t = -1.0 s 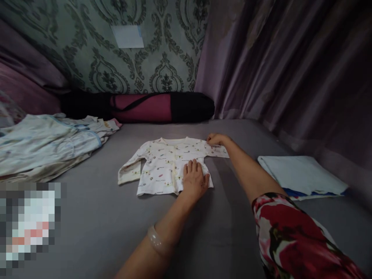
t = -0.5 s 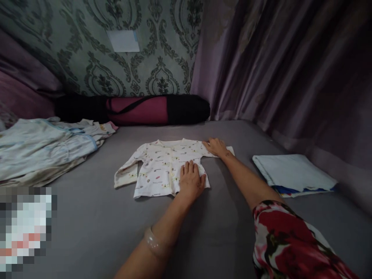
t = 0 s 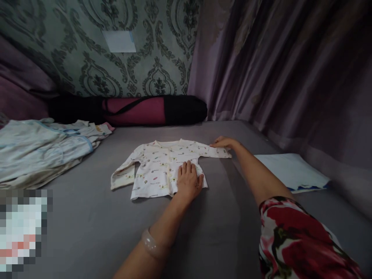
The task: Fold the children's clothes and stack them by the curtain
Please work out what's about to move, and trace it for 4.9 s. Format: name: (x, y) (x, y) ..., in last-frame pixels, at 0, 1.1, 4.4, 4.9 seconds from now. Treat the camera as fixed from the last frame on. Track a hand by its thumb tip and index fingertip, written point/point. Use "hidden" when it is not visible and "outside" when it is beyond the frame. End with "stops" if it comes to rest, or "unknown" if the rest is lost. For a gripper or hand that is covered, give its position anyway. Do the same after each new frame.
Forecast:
left hand: (201, 175)/(193, 165) (201, 175)/(193, 165) (102, 167)/(92, 170) (102, 164)/(96, 160)

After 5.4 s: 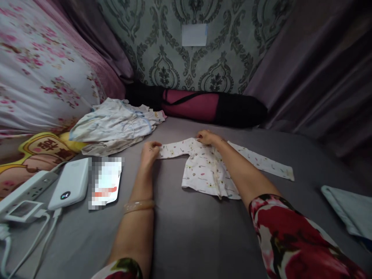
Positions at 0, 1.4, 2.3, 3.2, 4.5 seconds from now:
white patterned baby shirt: (213, 166) (213, 165) (221, 169) (220, 169) (217, 167)

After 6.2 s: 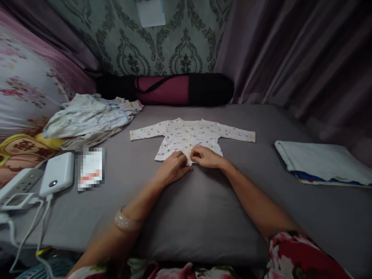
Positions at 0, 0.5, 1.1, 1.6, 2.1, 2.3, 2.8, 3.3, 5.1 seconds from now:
left hand: (191, 168)/(186, 165) (192, 167)/(188, 165) (193, 163)/(192, 166) (169, 157)/(175, 150) (162, 154)/(163, 148) (161, 153)/(159, 152) (157, 152)/(157, 150) (180, 156)/(180, 148) (213, 158)/(207, 146)
right hand: (193, 160)/(191, 159) (194, 149)/(195, 153) (194, 151)/(192, 152) (192, 161)/(188, 161) (192, 154)/(187, 155) (185, 159)/(181, 148) (180, 169)/(174, 159) (196, 147)/(196, 137) (237, 132)/(246, 129)

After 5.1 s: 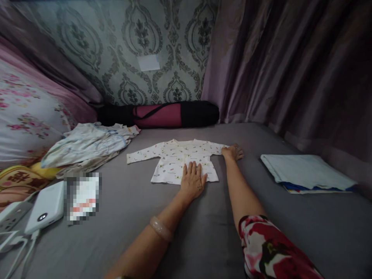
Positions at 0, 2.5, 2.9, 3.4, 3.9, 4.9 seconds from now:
left hand: (206, 175)/(200, 164) (205, 149)/(208, 145) (209, 149)/(208, 144) (194, 145)/(196, 142) (175, 144)/(177, 144) (179, 146)/(178, 143)

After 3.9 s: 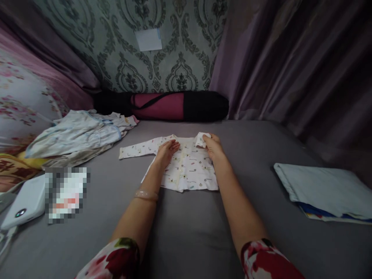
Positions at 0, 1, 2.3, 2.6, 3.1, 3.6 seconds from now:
left hand: (172, 141)/(175, 141) (177, 144)/(177, 140) (173, 150)/(177, 142) (176, 148)/(177, 143) (183, 149)/(183, 142) (182, 148)/(178, 141)
right hand: (202, 136)/(203, 133) (217, 136)/(212, 134) (199, 147)/(204, 141) (197, 146)/(202, 140) (185, 151)/(185, 142) (193, 148)/(199, 140)

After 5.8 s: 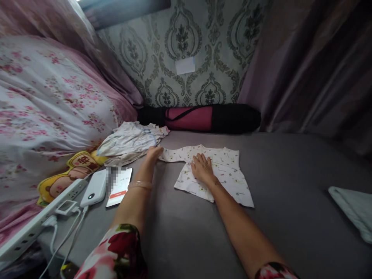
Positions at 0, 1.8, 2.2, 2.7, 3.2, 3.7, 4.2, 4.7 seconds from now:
left hand: (163, 149)/(161, 149) (177, 133)/(178, 135) (205, 136)/(203, 137) (185, 146)/(186, 141) (194, 155)/(195, 147) (196, 155)/(197, 149) (207, 153)/(209, 149) (202, 156)/(198, 149)
right hand: (192, 163)/(194, 157) (202, 147)/(201, 150) (221, 151)/(214, 152) (213, 154)/(211, 150) (224, 157)/(223, 147) (225, 160)/(225, 148) (206, 164)/(206, 153) (212, 159)/(215, 152)

